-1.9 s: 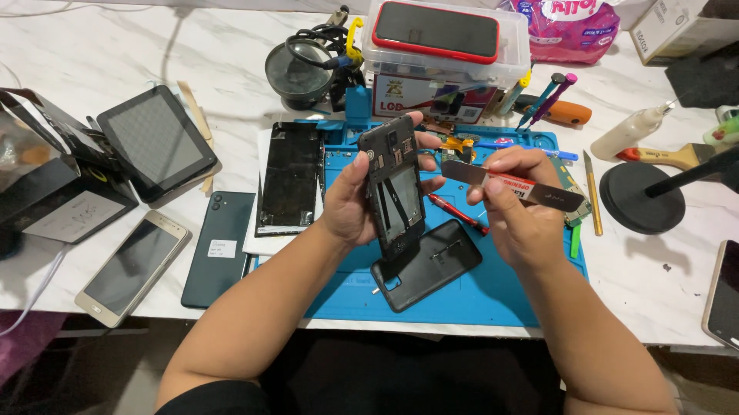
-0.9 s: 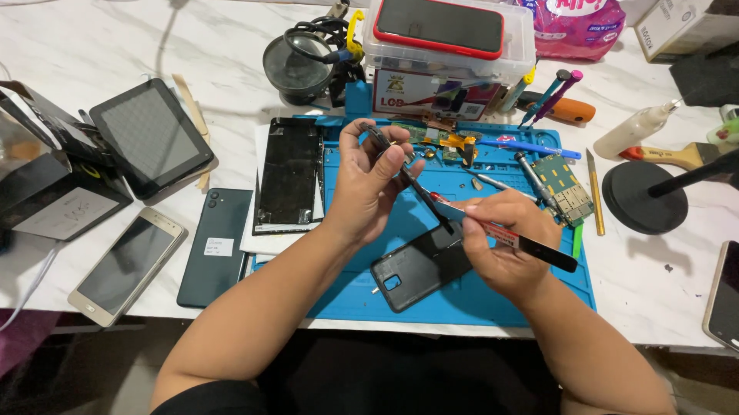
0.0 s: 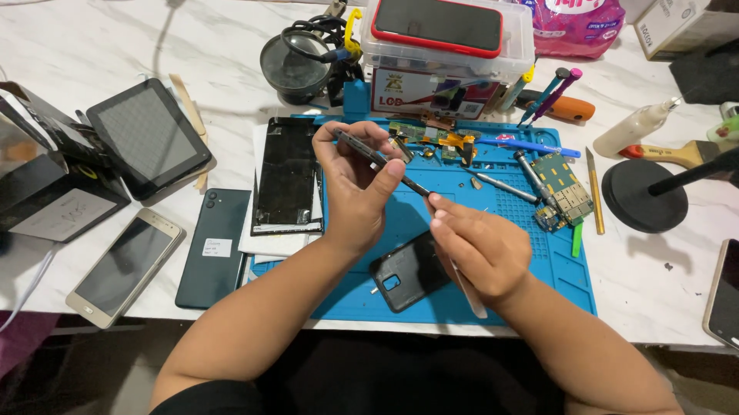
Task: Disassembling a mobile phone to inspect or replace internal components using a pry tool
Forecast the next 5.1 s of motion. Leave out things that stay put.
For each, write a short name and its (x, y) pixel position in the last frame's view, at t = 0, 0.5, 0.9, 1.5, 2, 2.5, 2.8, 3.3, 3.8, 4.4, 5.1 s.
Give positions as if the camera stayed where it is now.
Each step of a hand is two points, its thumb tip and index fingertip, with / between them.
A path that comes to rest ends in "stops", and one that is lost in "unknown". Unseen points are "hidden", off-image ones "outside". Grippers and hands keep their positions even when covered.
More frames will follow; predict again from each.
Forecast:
black opened smartphone: (387, 166) (388, 173) (394, 180) (411, 191) (395, 166) (422, 199) (423, 199) (427, 204) (420, 193) (399, 183) (393, 190)
flat metal pry tool with red label: (460, 274) (466, 283) (446, 285) (501, 206) (513, 257) (498, 285) (475, 313) (503, 258) (511, 213) (544, 177) (536, 131)
black plastic phone midframe: hidden hidden hidden hidden hidden hidden hidden hidden (458, 201) (483, 179) (470, 192)
left hand: (402, 161)/(349, 127) (405, 170)/(351, 134) (406, 176)/(362, 143) (404, 180)/(396, 129) (424, 183)/(382, 119) (449, 204)/(418, 159) (458, 204)/(420, 166) (459, 212)/(431, 175) (441, 210)/(428, 157) (402, 180)/(402, 115) (344, 128)/(406, 116)
right hand: (439, 231)/(431, 225) (435, 236)/(434, 235) (427, 220)/(426, 229) (468, 182)/(474, 188) (459, 229)/(471, 234) (455, 240)/(457, 249) (444, 245)/(438, 258) (446, 219)/(457, 224) (465, 192)/(480, 192) (504, 151)/(519, 154) (501, 140)/(518, 127)

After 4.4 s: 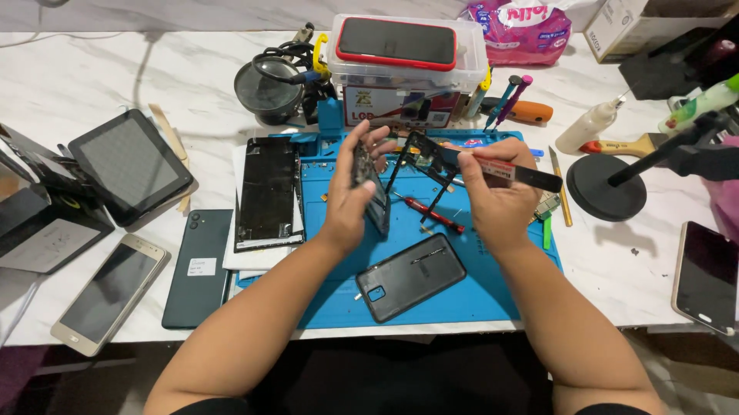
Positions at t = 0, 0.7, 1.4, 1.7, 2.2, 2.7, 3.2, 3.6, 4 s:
black opened smartphone: (371, 188) (368, 195) (369, 199) (367, 197) (366, 196) (370, 198) (381, 214) (392, 221) (395, 223)
flat metal pry tool with red label: (503, 172) (498, 132) (480, 156) (479, 173) (468, 179) (461, 179) (501, 192) (501, 204) (500, 191)
black plastic phone midframe: (423, 171) (437, 181) stops
left hand: (373, 184)/(369, 125) (316, 140)/(374, 126) (319, 142)/(385, 130) (314, 142)/(379, 127) (312, 143)/(376, 127) (321, 147)/(379, 126) (336, 171)/(411, 144) (357, 192)/(423, 157) (366, 194)/(427, 162)
right hand: (466, 151)/(480, 153) (467, 142)/(482, 129) (450, 162)/(455, 156) (446, 179)/(452, 173) (438, 188)/(442, 182) (425, 198)/(439, 181) (452, 198)/(471, 192) (444, 212)/(476, 198) (441, 208)/(474, 193)

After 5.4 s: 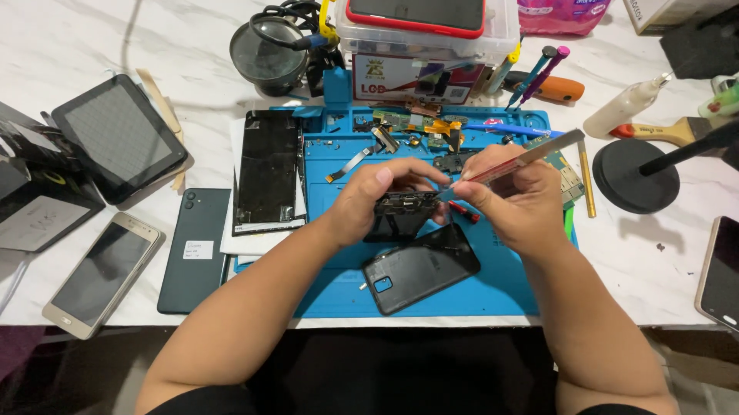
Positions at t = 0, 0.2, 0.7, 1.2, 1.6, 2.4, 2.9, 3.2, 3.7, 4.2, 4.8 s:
black opened smartphone: (403, 216) (402, 216) (400, 212) (396, 210) (398, 213) (403, 217) (402, 206) (396, 205) (397, 210) (400, 211) (390, 204)
flat metal pry tool with red label: (510, 165) (500, 158) (489, 150) (513, 165) (515, 175) (504, 167) (505, 162) (497, 157) (472, 206) (482, 242) (490, 193)
left hand: (387, 169)/(447, 179) (392, 177)/(444, 198) (385, 166)/(437, 193) (388, 163)/(430, 182) (397, 164)/(435, 187) (397, 170)/(440, 199) (394, 154)/(433, 182) (389, 151)/(423, 172) (377, 162)/(423, 179) (378, 156)/(426, 180) (364, 153)/(407, 165)
right hand: (458, 185)/(471, 178) (455, 181)/(467, 175) (449, 168)/(458, 169) (455, 174)/(472, 171) (461, 181)/(486, 176) (475, 177)/(485, 175) (470, 166)/(484, 169) (459, 167)/(468, 166) (434, 194)/(442, 200) (449, 202)/(450, 208) (448, 185)/(456, 194)

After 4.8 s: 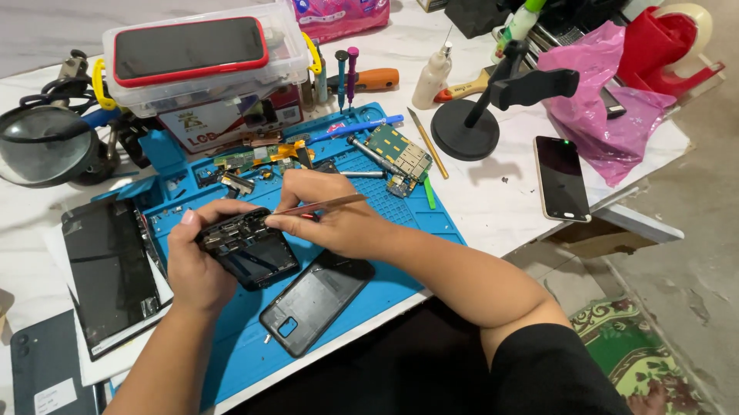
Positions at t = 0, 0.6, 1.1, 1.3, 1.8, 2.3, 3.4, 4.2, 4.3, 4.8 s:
black opened smartphone: (248, 249) (251, 254) (274, 234) (275, 232) (271, 227) (267, 221) (264, 217) (243, 215) (207, 204) (193, 207)
flat metal pry tool with red label: (314, 207) (319, 260) (326, 156) (327, 151) (337, 146) (346, 144) (346, 149) (338, 146) (276, 104) (210, 114)
left hand: (192, 213)/(251, 203) (201, 217)/(269, 216) (268, 218)/(256, 185) (266, 209)/(259, 185) (264, 218)/(261, 194) (274, 231)/(293, 210) (281, 230)/(297, 216) (250, 218)/(275, 211) (223, 209)/(243, 189) (209, 197)/(185, 156)
right hand: (269, 218)/(283, 221) (265, 239)/(286, 245) (280, 171)/(294, 175) (287, 162)/(299, 165) (300, 153)/(310, 155) (310, 146)/(319, 151) (306, 152)/(317, 154) (309, 152)/(311, 143) (283, 184)/(282, 137) (297, 211)/(293, 210)

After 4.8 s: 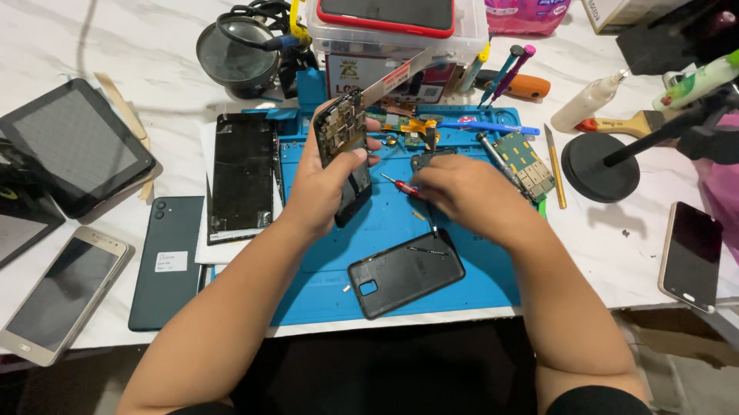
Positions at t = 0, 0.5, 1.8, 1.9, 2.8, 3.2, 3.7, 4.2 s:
black opened smartphone: (344, 156) (339, 157) (358, 171) (359, 173) (370, 177) (369, 177) (374, 162) (376, 178)
flat metal pry tool with red label: (396, 77) (390, 75) (403, 107) (404, 106) (427, 115) (426, 115) (414, 120) (418, 133)
gray precision screwdriver: (500, 161) hidden (535, 110) (562, 120) (423, 173) (422, 173) (438, 181) (428, 177)
left hand: (362, 151)/(355, 107) (318, 126)/(354, 113) (337, 137)/(374, 121) (337, 138)/(374, 120) (345, 145)/(391, 130) (345, 145)/(390, 129) (359, 154)/(393, 133) (363, 154)/(395, 144)
right hand: (421, 193)/(418, 190) (478, 151)/(473, 146) (532, 106)/(553, 119) (511, 119)/(534, 111) (429, 177)/(415, 164) (431, 179)/(416, 163) (432, 177)/(423, 160) (434, 175)/(431, 174)

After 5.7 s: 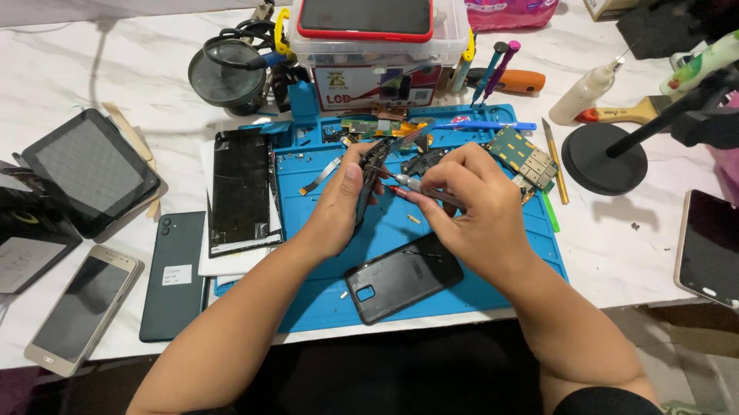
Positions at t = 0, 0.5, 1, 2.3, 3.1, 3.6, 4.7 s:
black opened smartphone: (367, 182) (367, 185) (364, 188) (360, 193) stops
flat metal pry tool with red label: (409, 138) (410, 139) (409, 138) (414, 139) (414, 141) (407, 140) (433, 150)
gray precision screwdriver: (432, 191) (423, 188) (424, 190) (426, 189) (424, 186) (417, 186) (455, 147)
left hand: (349, 165)/(386, 150) (349, 164)/(386, 150) (347, 162)/(386, 150) (340, 157)/(384, 153) (343, 161)/(386, 155) (344, 160)/(383, 147) (324, 148)/(402, 174)
right hand: (410, 184)/(423, 186) (425, 175)/(425, 173) (424, 178)/(427, 154) (407, 184)/(407, 175) (410, 182)/(407, 173) (428, 174)/(429, 146) (457, 157)/(457, 130)

